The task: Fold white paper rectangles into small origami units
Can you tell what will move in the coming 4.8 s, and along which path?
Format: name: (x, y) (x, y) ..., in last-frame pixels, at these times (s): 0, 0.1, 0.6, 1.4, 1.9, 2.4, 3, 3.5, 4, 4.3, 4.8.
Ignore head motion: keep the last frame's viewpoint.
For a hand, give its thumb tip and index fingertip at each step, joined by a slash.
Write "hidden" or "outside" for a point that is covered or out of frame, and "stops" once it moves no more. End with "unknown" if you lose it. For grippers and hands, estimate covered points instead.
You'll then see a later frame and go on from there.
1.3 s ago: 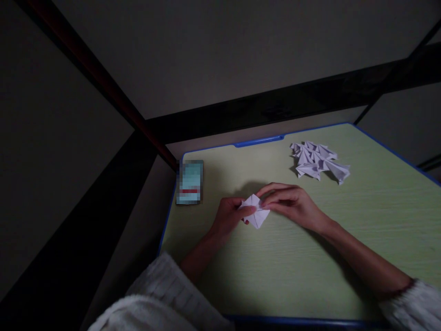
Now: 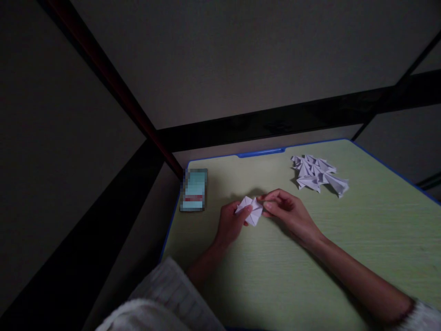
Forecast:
white folded origami paper: (250, 211) (250, 210) (254, 207) (254, 214) (252, 216) (255, 216) (255, 213) (256, 220) (254, 218) stops
left hand: (253, 207)/(252, 213) (253, 205)/(252, 213) (259, 213)/(261, 214) (260, 217)/(259, 217) (262, 216)/(260, 218) (263, 215)/(262, 223) (251, 210)/(256, 211) (245, 225)/(261, 225) (241, 226)/(255, 231) (242, 228)/(256, 228) (249, 227)/(253, 229)
right hand: (262, 205)/(267, 202) (258, 216)/(263, 209) (262, 210)/(263, 210) (268, 219)/(258, 223) (267, 220)/(262, 225) (260, 216)/(265, 233) (266, 214)/(259, 216) (261, 232)/(255, 231) (262, 220)/(259, 226) (261, 219)/(259, 223) (258, 216)/(268, 218)

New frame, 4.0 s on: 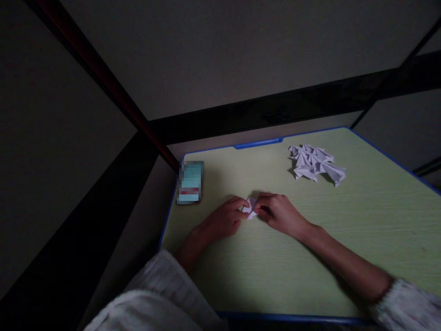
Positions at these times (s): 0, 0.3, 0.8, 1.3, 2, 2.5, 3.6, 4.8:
white folded origami paper: (250, 209) (251, 208) (251, 207) (253, 211) (252, 207) (256, 209) (257, 212) (259, 211)
left hand: (238, 217)/(252, 221) (238, 219)/(252, 218) (245, 217)/(250, 219) (255, 220)/(252, 215) (248, 211)/(246, 207) (251, 208)/(253, 215) (247, 220)/(254, 217) (254, 227)/(264, 217)
right hand: (258, 210)/(255, 216) (257, 209)/(256, 214) (254, 207)/(265, 208) (258, 213)/(261, 220) (267, 223)/(255, 216) (270, 224)/(255, 214) (270, 219)/(253, 213) (261, 210)/(254, 208)

